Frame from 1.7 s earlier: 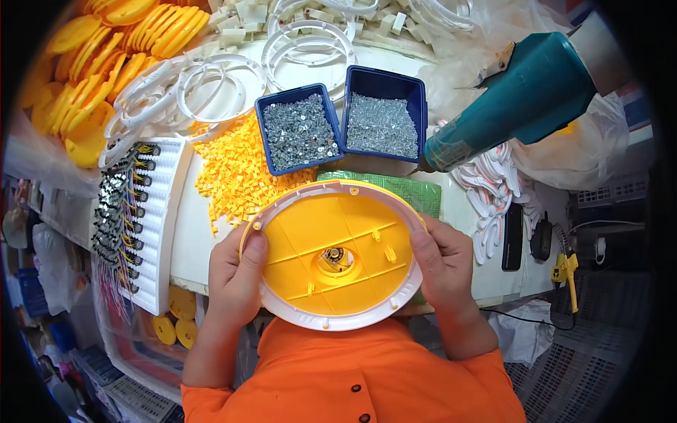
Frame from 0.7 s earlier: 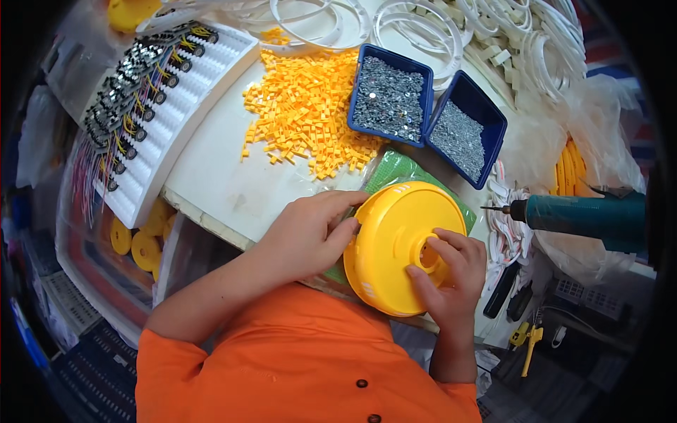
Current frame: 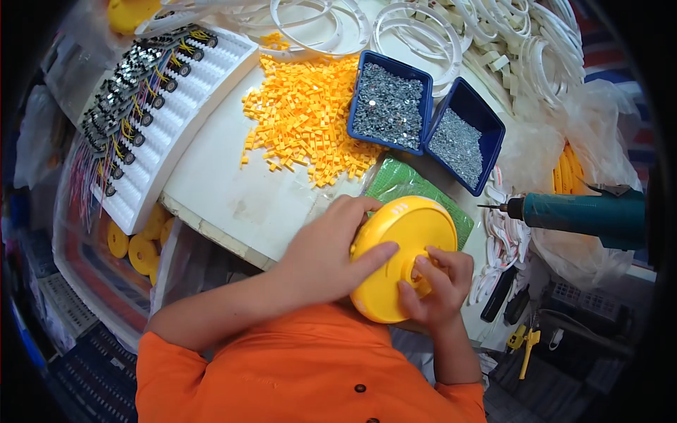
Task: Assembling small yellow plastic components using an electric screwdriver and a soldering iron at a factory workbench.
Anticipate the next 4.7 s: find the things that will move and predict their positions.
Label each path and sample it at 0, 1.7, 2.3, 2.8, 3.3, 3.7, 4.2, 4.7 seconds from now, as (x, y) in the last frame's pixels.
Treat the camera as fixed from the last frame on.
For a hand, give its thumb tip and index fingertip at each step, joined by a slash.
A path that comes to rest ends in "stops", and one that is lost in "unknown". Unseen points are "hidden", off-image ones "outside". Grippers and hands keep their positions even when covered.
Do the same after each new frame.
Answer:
left hand: (378, 245)/(377, 213) (442, 160)/(460, 148) (447, 147)/(447, 136) (423, 189)/(430, 182) (380, 265)/(387, 256) (374, 268)/(386, 260) (439, 135)/(440, 128) (445, 140)/(449, 135)
right hand: (403, 282)/(417, 260) (467, 156)/(471, 156) (481, 167)/(480, 160) (441, 260)/(448, 253) (443, 260)/(447, 254) (471, 188)/(476, 182) (474, 171)/(476, 166) (457, 217)/(455, 211)

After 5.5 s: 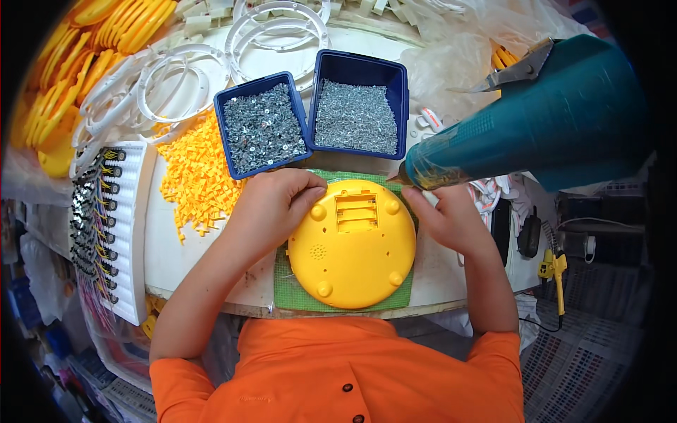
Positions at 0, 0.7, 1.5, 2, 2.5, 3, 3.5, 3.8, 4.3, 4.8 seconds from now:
teal electric screwdriver: (534, 127) (534, 127) (534, 127) (534, 127) (534, 127) (534, 127) (534, 127) (534, 127) (534, 127) (522, 199)
left hand: (317, 193)/(319, 183) (330, 124)/(332, 113) (288, 179)/(285, 172) (291, 241)/(290, 233) (319, 156)/(324, 140) (341, 116)/(338, 110) (293, 190)/(289, 182) (305, 280)/(303, 274) (330, 307)/(336, 292) (381, 210)/(378, 186)
right hand: (408, 194)/(396, 182) (381, 129)/(382, 122) (423, 241)/(421, 231) (383, 131)/(384, 120) (376, 110)/(366, 101) (436, 252)/(436, 246) (390, 296)/(392, 291) (391, 295)/(407, 285) (516, 176)/(468, 95) (579, 264)/(471, 145)

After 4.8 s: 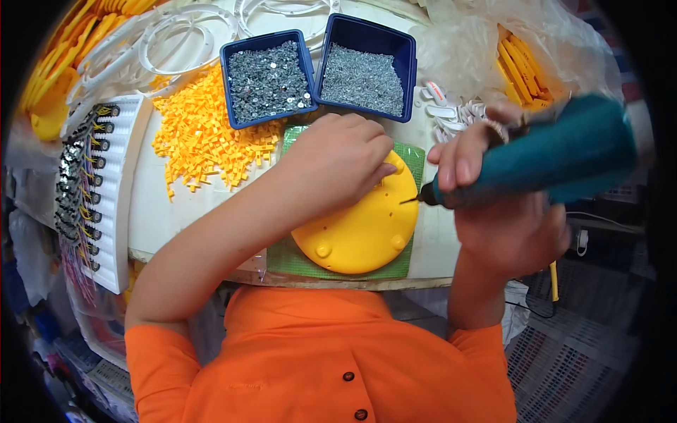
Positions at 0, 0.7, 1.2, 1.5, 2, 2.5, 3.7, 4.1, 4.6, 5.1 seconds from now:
teal electric screwdriver: (534, 159) (482, 217) (458, 249) (408, 262) (495, 176) (340, 166) (440, 102) (511, 148) (491, 146) (507, 229)
left hand: (386, 171)/(384, 147) (390, 186)/(387, 160) (404, 189)/(389, 164) (406, 191)/(393, 165) (334, 180)/(330, 140) (330, 203)/(294, 149) (353, 166)/(344, 130) (404, 186)/(390, 156) (400, 187)/(386, 158) (410, 233)/(410, 204)
right hand: (592, 219)/(490, 94) (530, 248)/(435, 168) (452, 243)/(381, 199) (349, 235)/(330, 231) (582, 242)/(431, 82) (326, 164)/(276, 154) (517, 130)/(370, 56) (553, 190)/(471, 91) (536, 185)/(449, 103) (537, 250)/(476, 189)

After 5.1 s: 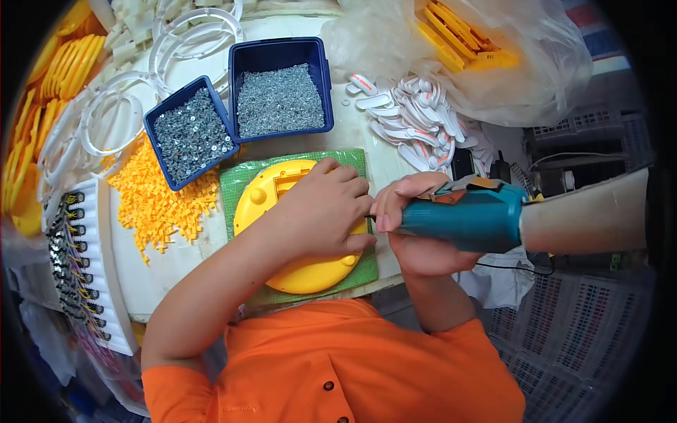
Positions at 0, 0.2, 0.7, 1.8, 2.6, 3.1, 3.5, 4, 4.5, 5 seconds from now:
yellow round cover with white ring: hidden hidden hidden hidden (287, 252) hidden hidden hidden (79, 389) hidden
yellow round toy base with battery compartment: (300, 226) (300, 226) (300, 226) (300, 226) (281, 232) (293, 280) (298, 292) (280, 307) hidden (193, 371)
teal electric screwdriver: (455, 218) (448, 227) (456, 323) (321, 366) (464, 21) (392, 83) stops
left hand: (368, 237)/(362, 208) (363, 239)/(361, 207) (339, 280)/(342, 241) (278, 273)/(294, 249) (265, 285)/(251, 222) (285, 322)/(273, 279) (274, 327)/(287, 323) (277, 331)/(289, 329) outside/(103, 420) (193, 362)/(194, 372)
right hand: (499, 229)/(409, 184) (483, 237)/(397, 193) (451, 299)/(407, 272) (331, 361)/(274, 315) (478, 119)/(420, 18) (382, 342)/(362, 308) outside (374, 371)/(386, 353) (258, 281)/(240, 272) (239, 311)/(222, 305)

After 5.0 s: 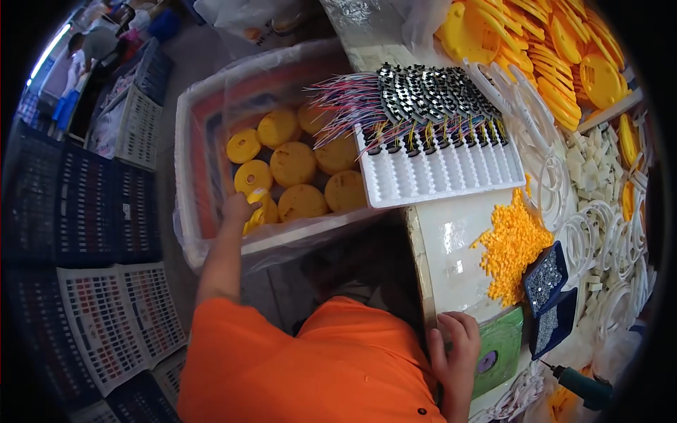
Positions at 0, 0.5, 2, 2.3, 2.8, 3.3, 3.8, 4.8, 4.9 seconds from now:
yellow round base shell: hidden hidden (556, 77) (504, 360) (462, 351) (473, 363) (476, 364) (495, 371) (495, 371)
left hand: (259, 203)/(242, 200) (247, 138)/(246, 131) (538, 51)/(546, 49) (524, 305)/(534, 307) (525, 290)/(540, 296) (550, 180)/(557, 172) (559, 158)/(557, 155) (465, 366)/(500, 354) (470, 369)/(504, 356)
right hand: (436, 333)/(442, 320) (445, 336)/(451, 322) (468, 340)/(471, 335) (507, 353)/(499, 331) (474, 382)/(483, 375) (468, 378)/(482, 373) (474, 382)/(485, 379) (477, 377)/(486, 375) (475, 373)/(485, 370)

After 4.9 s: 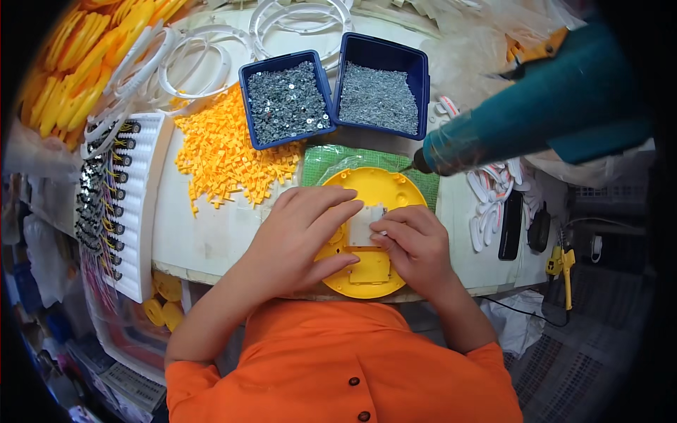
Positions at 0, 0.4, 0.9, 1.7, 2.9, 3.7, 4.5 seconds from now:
teal electric screwdriver: (540, 108) (540, 108) (540, 108) (540, 108) (540, 108) (540, 108) (542, 135)
left hand: (350, 257)/(357, 206) (355, 252)/(373, 213) (366, 152)/(372, 124) (358, 110)/(353, 106) (359, 100)/(358, 93) (346, 256)/(344, 246) (378, 258)/(388, 192)
right hand: (378, 239)/(377, 228) (411, 208)/(408, 197) (395, 108)/(397, 98) (384, 213)/(383, 206) (423, 134)/(422, 126) (391, 253)/(394, 241) (570, 169)/(482, 80)

